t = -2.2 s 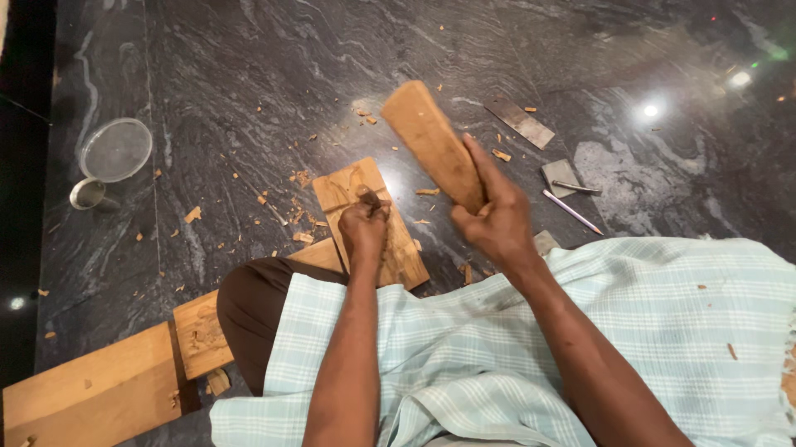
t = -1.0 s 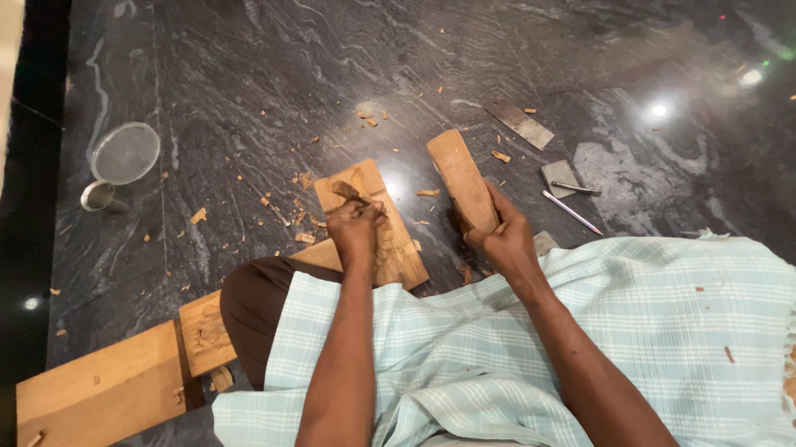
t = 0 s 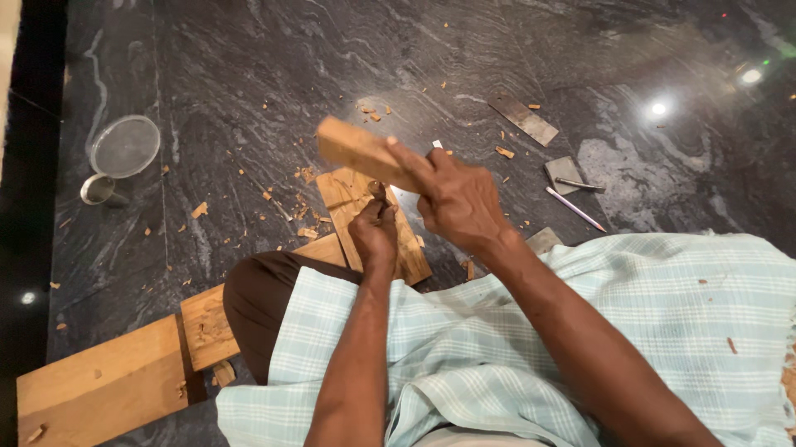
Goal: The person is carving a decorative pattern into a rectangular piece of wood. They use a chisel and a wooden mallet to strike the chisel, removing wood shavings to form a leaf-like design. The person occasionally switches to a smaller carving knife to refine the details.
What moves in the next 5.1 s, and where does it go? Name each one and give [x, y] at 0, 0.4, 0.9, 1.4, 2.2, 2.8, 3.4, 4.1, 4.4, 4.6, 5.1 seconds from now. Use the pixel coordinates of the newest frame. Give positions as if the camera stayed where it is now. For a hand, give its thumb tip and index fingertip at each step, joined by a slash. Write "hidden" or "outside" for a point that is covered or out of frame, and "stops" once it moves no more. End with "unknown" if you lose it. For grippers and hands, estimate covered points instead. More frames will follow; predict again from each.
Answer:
wooden mallet: [388, 163] [396, 183] [421, 146] [397, 177] [510, 193] [498, 194] [509, 196] stops
small dark-handled carving gouge: [378, 192] [383, 203] [371, 196] [379, 199] [325, 205] [503, 154] [540, 174] stops
flat chisel with wooden handle: [446, 168] [446, 168] [446, 168] [446, 168] [446, 168] [446, 168] [446, 168] [468, 239] [447, 250] [446, 248] [418, 220]
left hand: [395, 207]/[387, 202] [395, 209]/[390, 205] [388, 204]/[385, 202] [391, 203]/[387, 202] [340, 199]/[344, 198] [434, 217]/[427, 215] [358, 208]/[338, 202] [441, 260]/[364, 231] [425, 244]/[356, 223] [417, 233]/[354, 219] [362, 151]/[350, 141]
right hand: [427, 196]/[391, 145] [438, 204]/[402, 158] [451, 193]/[445, 126] [438, 207]/[408, 155] [507, 217]/[524, 192] [493, 158]/[500, 149] [458, 206]/[471, 190] [469, 241]/[475, 235] [449, 258]/[454, 240] [449, 257]/[454, 241] [439, 258]/[437, 225]

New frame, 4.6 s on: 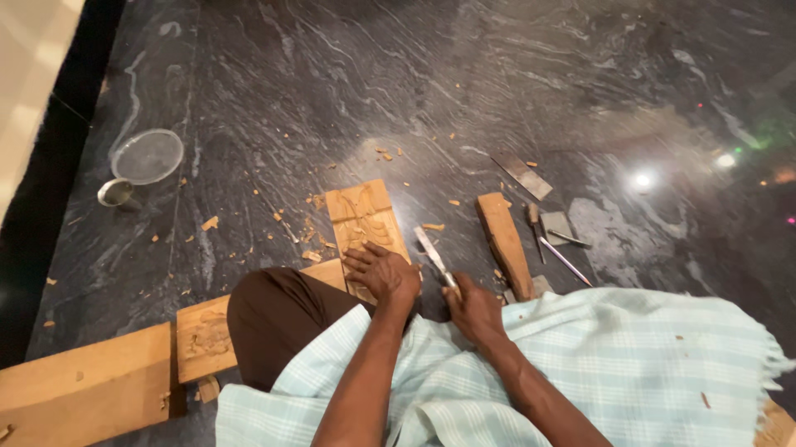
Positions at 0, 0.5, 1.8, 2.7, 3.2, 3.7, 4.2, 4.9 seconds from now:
flat chisel with wooden handle: [448, 278] [421, 240] [410, 219] [409, 226] [405, 221] [405, 206] [411, 224] [412, 210]
left hand: [417, 264]/[361, 242] [376, 182]/[365, 172] [369, 175]/[366, 177] [376, 174]/[373, 176] [375, 175]/[372, 178] [380, 177]/[377, 180] stops
right hand: [446, 289]/[451, 276] [436, 289]/[438, 258] [424, 278]/[420, 251] [426, 294]/[424, 263] [423, 285]/[421, 257] [421, 265]/[417, 239] [427, 288]/[425, 260] [426, 266]/[423, 240]

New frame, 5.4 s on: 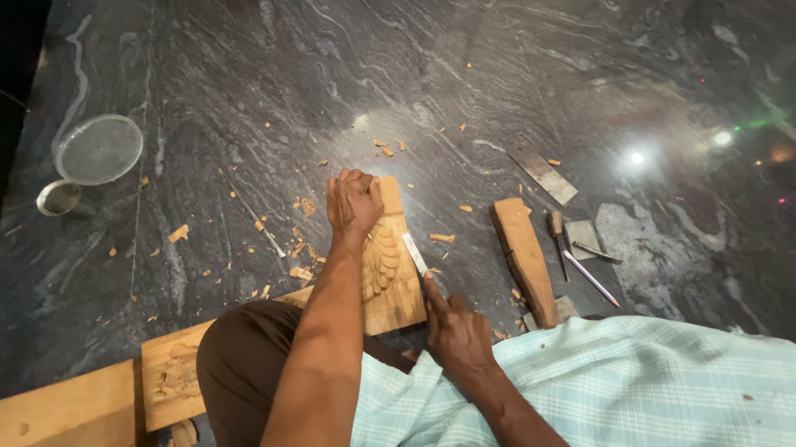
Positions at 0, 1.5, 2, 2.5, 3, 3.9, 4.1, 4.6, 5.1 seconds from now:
flat chisel with wooden handle: [427, 276] [431, 284] [423, 259] [427, 280] [422, 270] [419, 266] [415, 257] [422, 269] [425, 272]
right hand: [430, 306]/[427, 276] [439, 319]/[432, 284] [427, 291]/[424, 257] [436, 314]/[428, 281] [430, 304]/[423, 270] [427, 297]/[419, 263] [423, 289]/[417, 256] [431, 305]/[424, 269] [429, 303]/[425, 268]

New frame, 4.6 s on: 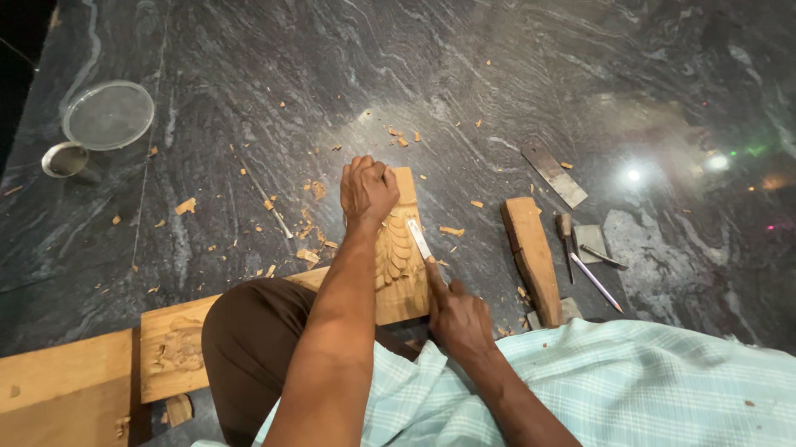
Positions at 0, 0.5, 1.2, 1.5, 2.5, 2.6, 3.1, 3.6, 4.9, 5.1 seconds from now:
right hand: [435, 296]/[431, 260] [434, 294]/[432, 259] [439, 298]/[439, 263] [438, 292]/[436, 260] [431, 287]/[428, 252] [430, 280]/[426, 247] [431, 286]/[426, 254] [425, 273]/[422, 242] [433, 287]/[433, 253] [437, 303]/[439, 267]

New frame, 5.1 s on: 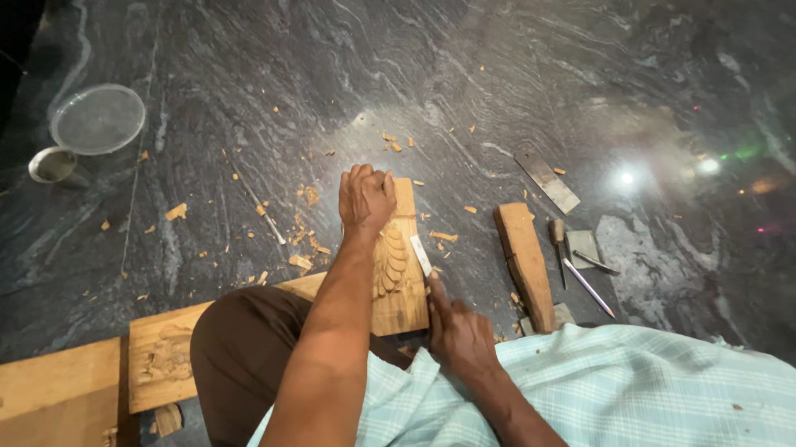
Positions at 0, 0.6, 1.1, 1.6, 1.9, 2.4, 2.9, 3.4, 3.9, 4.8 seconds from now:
flat chisel with wooden handle: [430, 276] [429, 261] [432, 275] [436, 266] [433, 272] [430, 257] [425, 263] [426, 273] [418, 255] [431, 261]
right hand: [432, 305]/[434, 269] [430, 296]/[432, 264] [434, 313]/[435, 277] [437, 298]/[438, 265] [434, 304]/[436, 271] [433, 289]/[433, 257] [429, 297]/[428, 260] [430, 305]/[429, 272] [424, 289]/[420, 253] [441, 293]/[432, 262]

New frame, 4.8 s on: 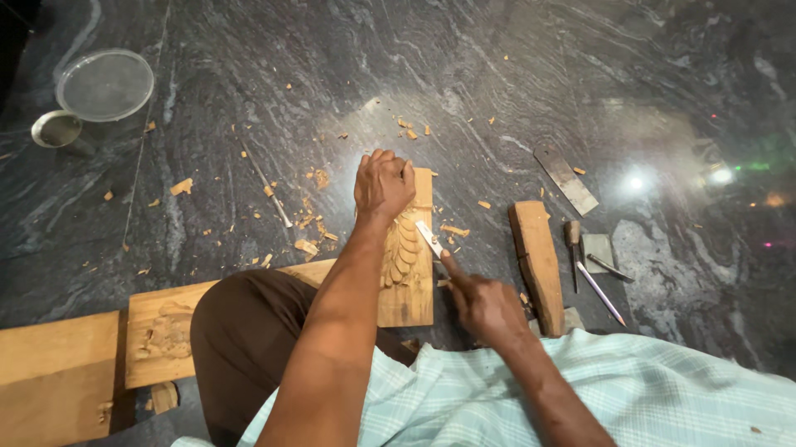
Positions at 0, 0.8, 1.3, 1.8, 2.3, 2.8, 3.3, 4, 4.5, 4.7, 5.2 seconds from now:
flat chisel with wooden handle: [444, 256] [429, 240] [490, 272] [517, 271] [615, 265] [613, 267] [609, 268] [596, 271] [718, 334] [730, 338] [778, 378]
left hand: [410, 164]/[404, 172] [407, 163]/[402, 172] [408, 161]/[401, 172] [421, 186]/[379, 160] [493, 257]/[449, 216] [510, 290]/[493, 250] [502, 274]/[499, 236] [506, 297]/[490, 276] outside/[321, 394] [315, 409]/[308, 384] [208, 346]/[181, 316]
right hand: [453, 289]/[445, 257] [440, 269]/[429, 240] [474, 284]/[490, 249] [506, 278]/[524, 248] [600, 272]/[620, 240] [597, 271]/[619, 239] [596, 271]/[614, 240] [578, 276]/[599, 249] [690, 345]/[704, 340] [700, 360]/[714, 353] [731, 400]/[769, 380]

